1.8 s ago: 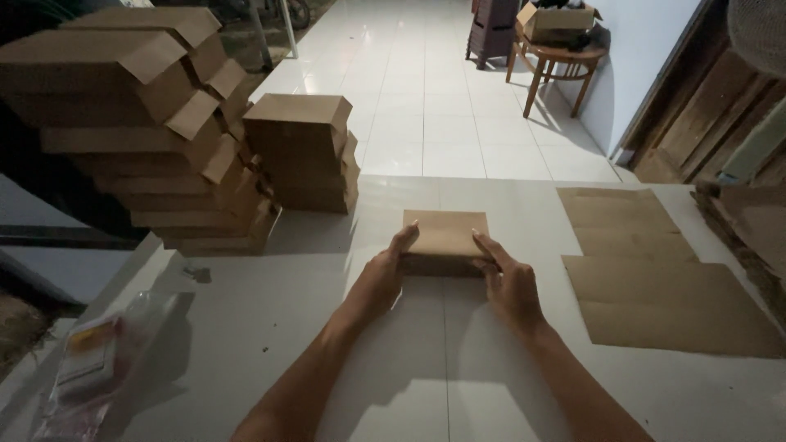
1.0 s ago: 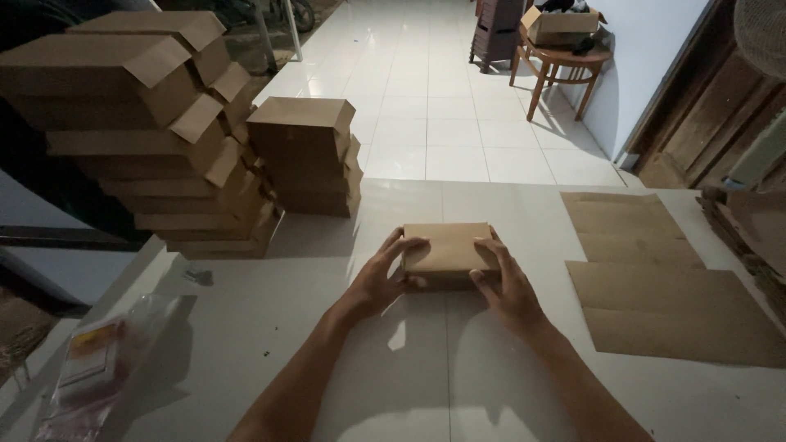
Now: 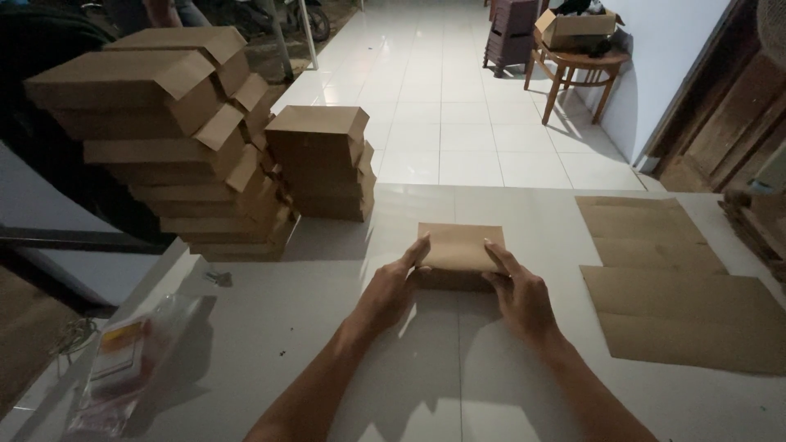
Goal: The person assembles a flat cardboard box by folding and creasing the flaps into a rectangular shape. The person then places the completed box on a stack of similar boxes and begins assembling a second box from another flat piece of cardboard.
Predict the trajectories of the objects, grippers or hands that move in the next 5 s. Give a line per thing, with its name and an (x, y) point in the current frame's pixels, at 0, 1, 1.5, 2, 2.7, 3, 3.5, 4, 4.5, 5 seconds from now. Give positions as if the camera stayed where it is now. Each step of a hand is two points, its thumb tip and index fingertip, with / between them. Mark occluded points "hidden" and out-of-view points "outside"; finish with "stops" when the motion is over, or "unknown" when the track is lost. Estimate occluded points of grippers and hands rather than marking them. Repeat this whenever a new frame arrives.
left hand: (432, 268)/(427, 240) (421, 263)/(422, 233) (420, 264)/(423, 234) (419, 264)/(419, 236) (422, 257)/(424, 234) (424, 262)/(427, 235) (421, 267)/(434, 247) (416, 271)/(432, 247) (415, 262)/(421, 247) (418, 266)/(421, 256)

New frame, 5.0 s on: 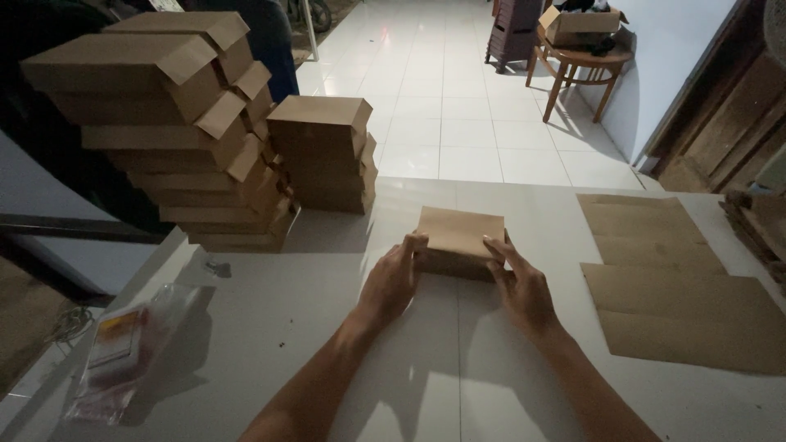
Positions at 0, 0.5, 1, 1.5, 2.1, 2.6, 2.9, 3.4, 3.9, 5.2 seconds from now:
small brown cardboard box: (461, 243) (459, 241) (454, 245) (451, 260) (451, 264) (450, 268) (453, 261) (438, 222) (332, 254) (313, 237)
left hand: (421, 260)/(424, 250) (422, 257)/(424, 246) (423, 245)/(418, 247) (431, 264)/(432, 245) (436, 288)/(436, 248) (431, 293)/(432, 248) (422, 274)/(412, 219) (428, 281)/(433, 273) (433, 277)/(428, 277) (447, 301)/(445, 297)
right hand: (491, 263)/(485, 239) (490, 260)/(484, 239) (491, 263)/(484, 243) (480, 274)/(481, 242) (476, 290)/(476, 249) (476, 306)/(473, 257) (486, 291)/(488, 247) (472, 259)/(483, 212) (358, 267)/(362, 228) (355, 253)/(348, 230)

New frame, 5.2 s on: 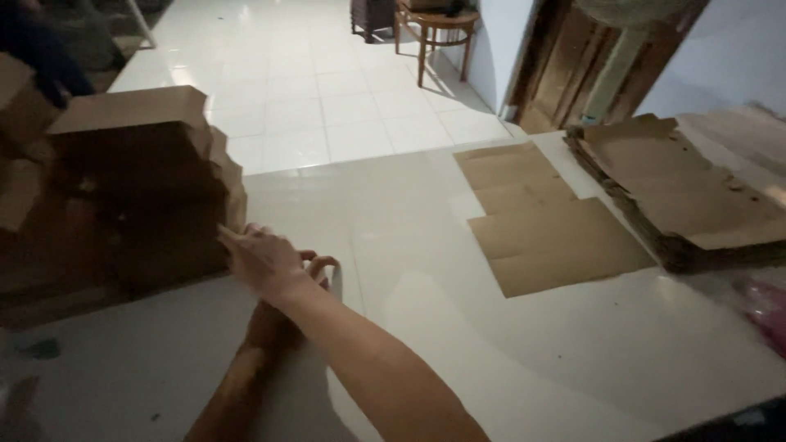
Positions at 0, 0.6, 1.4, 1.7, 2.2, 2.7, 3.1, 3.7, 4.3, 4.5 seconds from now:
small brown cardboard box: (174, 243) (218, 227) stops
flat die-cut cardboard box blank: (540, 219) (540, 219) (501, 243) (489, 250) (466, 247) (428, 257) (425, 258) (420, 260) (412, 247) (412, 245)
left hand: (349, 286)/(348, 282) (346, 279)/(358, 262) (343, 278)/(353, 264) (346, 279)/(355, 263) (345, 279)/(354, 265) (344, 272)/(348, 258) (347, 281)/(355, 262) (347, 268)/(347, 247) (337, 259)/(328, 241) (339, 260)/(328, 240)
right hand: (233, 253)/(222, 228) (474, 232)/(494, 225) (477, 257)/(479, 234) (450, 271)/(451, 253) (499, 261)/(520, 235) (473, 264)/(481, 241) (468, 271)/(460, 242) (503, 242)/(503, 225) (497, 252)/(497, 235) (491, 258)/(493, 243)

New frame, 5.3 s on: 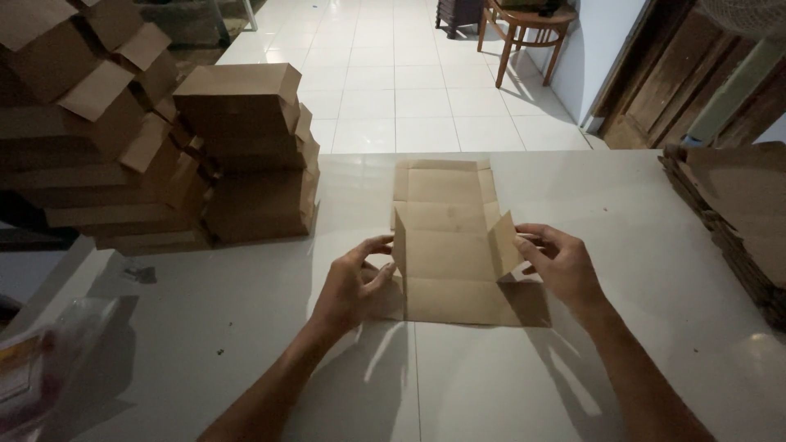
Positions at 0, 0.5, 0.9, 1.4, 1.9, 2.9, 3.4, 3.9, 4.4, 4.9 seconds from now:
flat die-cut cardboard box blank: (450, 243) (456, 241) (479, 281) (472, 322) (462, 323) (444, 310) (445, 310) (446, 312) (444, 309) (447, 321)
left hand: (396, 268)/(392, 236) (383, 264)/(392, 234) (431, 328)/(450, 307) (464, 365)/(478, 346) (462, 359)/(481, 321) (448, 340)/(466, 302) (448, 341)/(466, 301) (448, 342)/(466, 303) (446, 344)/(465, 303) (448, 360)/(470, 316)
right hand: (519, 241)/(518, 226) (540, 252)/(539, 223) (550, 249)/(552, 233) (534, 254)/(526, 236) (516, 265)/(520, 230) (501, 270)/(508, 269) (484, 294)/(495, 256) (526, 281)/(551, 303) (489, 264)/(484, 252) (473, 258)/(469, 221)

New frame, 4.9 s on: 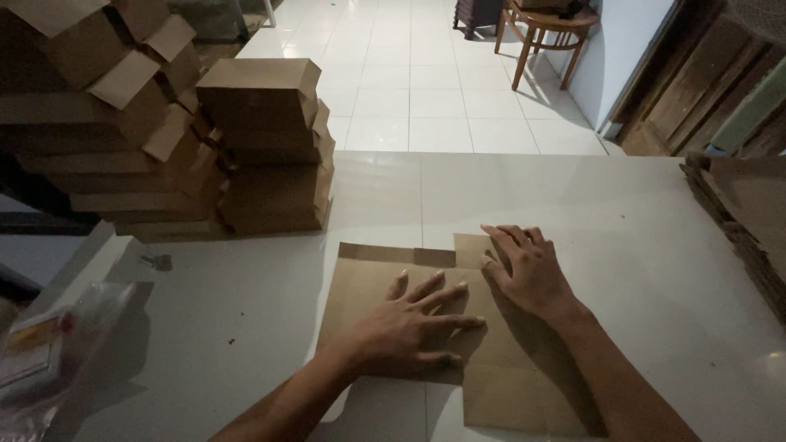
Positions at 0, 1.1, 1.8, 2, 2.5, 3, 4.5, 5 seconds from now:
left hand: (462, 365)/(485, 322) (462, 361)/(462, 299) (463, 347)/(460, 283) (464, 348)/(461, 282) (464, 348)/(461, 283) (462, 349)/(460, 283) (432, 294)/(433, 249) (441, 307)/(446, 283)
right hand: (488, 262)/(486, 225) (483, 302)/(486, 295) (496, 296)/(491, 264) (498, 290)/(492, 267) (514, 292)/(511, 282) (497, 296)/(491, 267) (474, 288)/(467, 261) (463, 282)/(449, 252)

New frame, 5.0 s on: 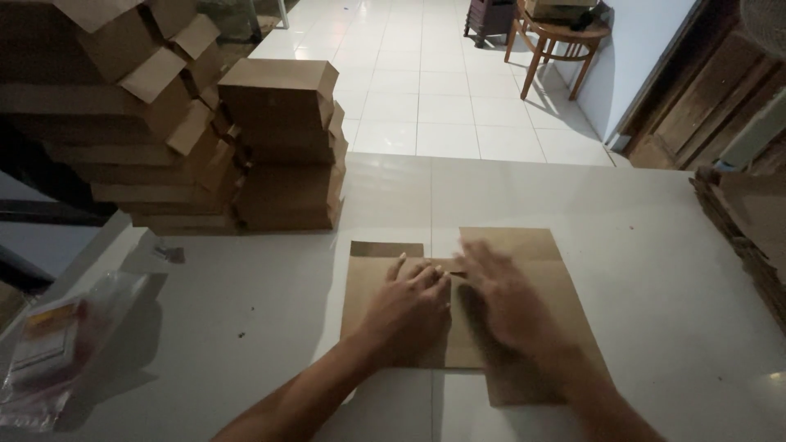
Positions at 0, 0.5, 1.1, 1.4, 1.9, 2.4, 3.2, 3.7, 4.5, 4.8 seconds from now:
flat die-cut cardboard box blank: (470, 313) (471, 317) (473, 319) (474, 320) (480, 321) (495, 318) (524, 335) stops
left hand: (450, 309)/(455, 285) (456, 312)/(457, 284) (451, 322)/(457, 287) (453, 321)/(457, 281) (460, 318)/(433, 255) (445, 301)/(426, 241) (447, 307)/(452, 293) (447, 308)/(445, 277) (447, 311)/(434, 276) (456, 309)/(418, 277)
right hand: (472, 285)/(459, 255) (472, 285)/(471, 265) (463, 287)/(453, 256) (478, 290)/(475, 277) (452, 299)/(444, 263) (467, 291)/(462, 262) (457, 299)/(441, 264) (465, 293)/(459, 265) (480, 296)/(483, 298) (453, 315)/(453, 309)

